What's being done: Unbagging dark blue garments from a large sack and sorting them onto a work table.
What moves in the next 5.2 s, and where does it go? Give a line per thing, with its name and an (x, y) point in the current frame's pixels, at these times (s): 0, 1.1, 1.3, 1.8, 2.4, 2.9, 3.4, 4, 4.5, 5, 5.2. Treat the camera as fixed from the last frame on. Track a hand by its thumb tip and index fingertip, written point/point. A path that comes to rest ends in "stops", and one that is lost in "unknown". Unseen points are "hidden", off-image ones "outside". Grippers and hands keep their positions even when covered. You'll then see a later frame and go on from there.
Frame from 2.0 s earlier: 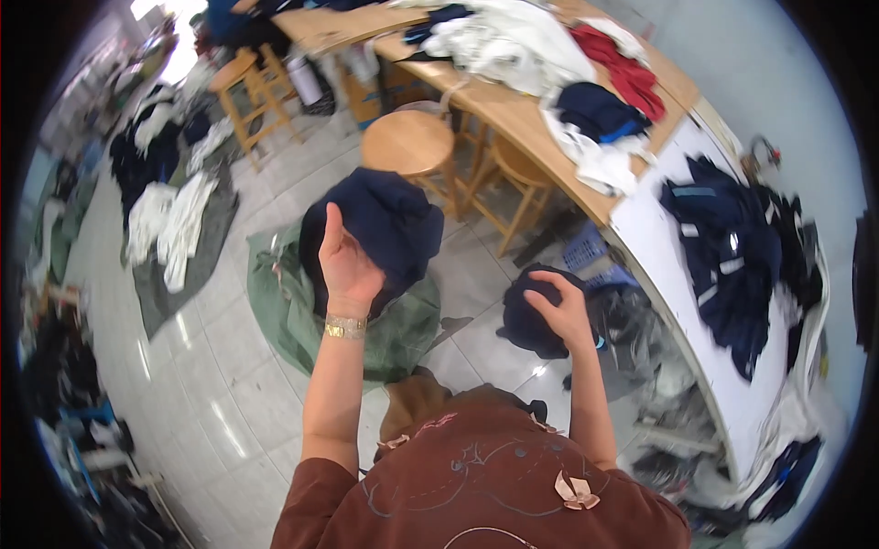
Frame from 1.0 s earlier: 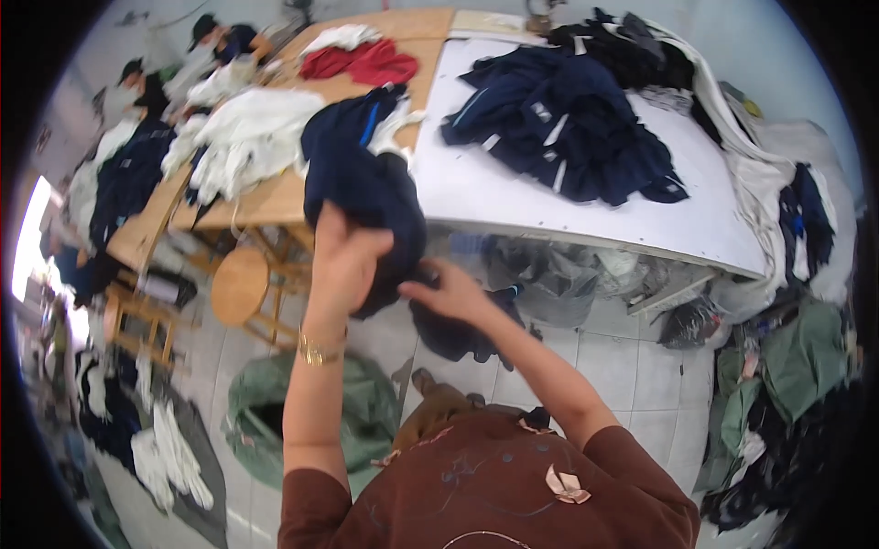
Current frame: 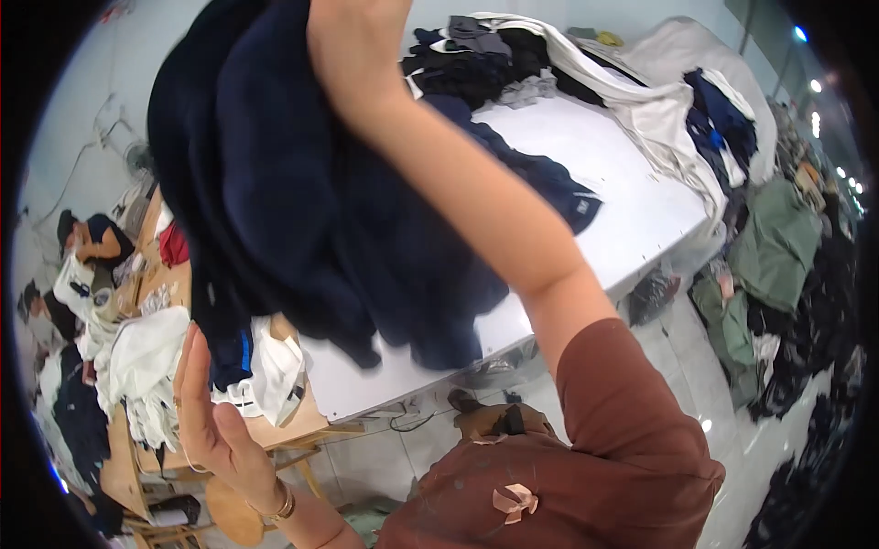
bundle of navy garments: (323, 192) (399, 176) (424, 194) (333, 231) (442, 186) (495, 125) (525, 136) (485, 150) (504, 134) stops
navy garment with teal stripe: hidden hidden hidden (500, 326) (559, 274) (639, 141) (639, 141) (639, 141) (639, 141) (625, 144) (631, 118)
left hand: (205, 398)/(194, 339) (382, 361)/(320, 359) (392, 319)/(333, 304) (340, 278)/(307, 254) (347, 216)/(326, 200) (402, 164)/(382, 141) (419, 151)/(391, 152) (337, 87)/(330, 95) (385, 288)/(371, 290) (431, 204)/(398, 204) (445, 174)/(437, 172)
right hand: outside (365, 275)/(366, 270) (356, 292)/(340, 266) (437, 296)/(439, 271) (597, 228)/(600, 223) (552, 197)/(520, 127) (619, 74)/(615, 49) (424, 68)/(430, 37) (597, 171)/(600, 163) (600, 196)/(598, 187) (571, 177)/(561, 167)

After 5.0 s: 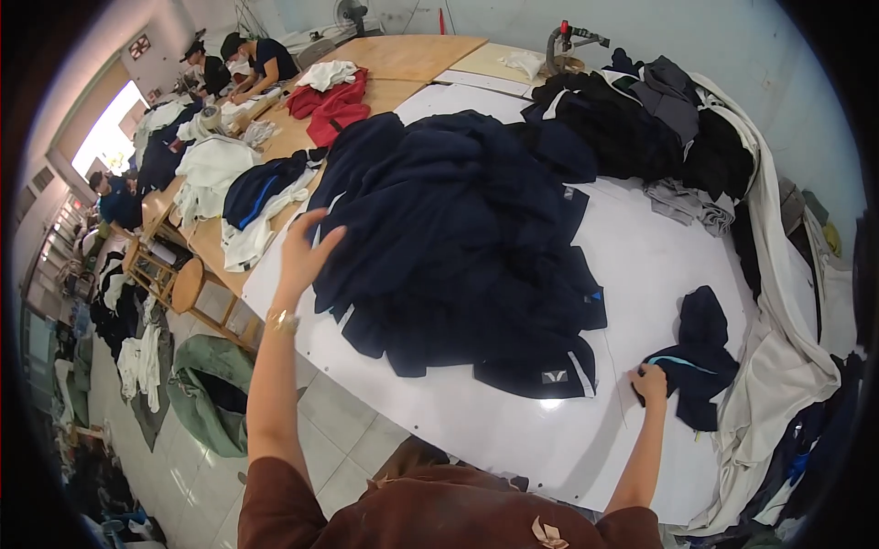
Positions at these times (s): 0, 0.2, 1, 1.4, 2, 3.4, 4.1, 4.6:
navy garment with teal stripe: hidden (435, 245) (461, 242) (694, 335) (693, 336) hidden hidden hidden
navy garment with logo: hidden hidden hidden hidden (471, 336) (661, 351) hidden hidden
navy garment with white stripe: hidden hidden hidden hidden hidden (445, 268) (677, 344) hidden
navy garment with blue trim: hidden hidden hidden hidden hidden hidden (466, 256) (623, 312)
left hand: (340, 231)/(324, 211) (400, 213)/(395, 205) (470, 292)/(479, 276) (386, 206)/(370, 184) (498, 481)/(533, 467) (460, 276)/(448, 244) (462, 280)/(454, 268) (432, 257)/(420, 238)
right hand: (627, 377)/(642, 367) (579, 330)/(590, 311) (584, 351)/(618, 300) (709, 364)/(741, 357) (497, 343)/(488, 312) (530, 297)/(560, 237) (610, 355)/(638, 305) (772, 288)/(785, 282)

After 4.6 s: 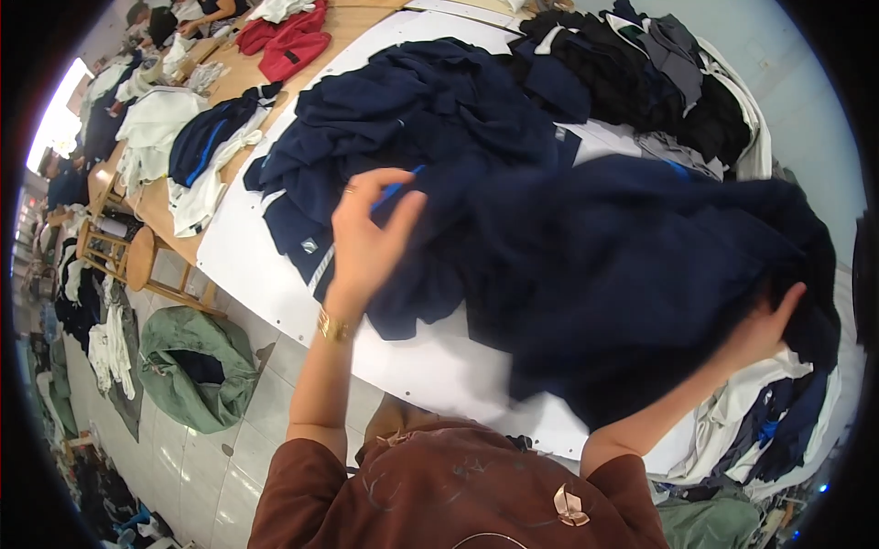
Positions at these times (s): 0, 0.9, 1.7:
navy garment with blue trim: hidden (686, 286) (665, 385)
navy garment with white stripe and logo: (538, 322) (538, 322) (655, 293)
left hand: (424, 211)/(408, 188) (417, 280)/(395, 240) (411, 276)/(393, 242)
right hand: (785, 286)/(794, 279) (818, 284)/(822, 291) (765, 280)/(784, 268)

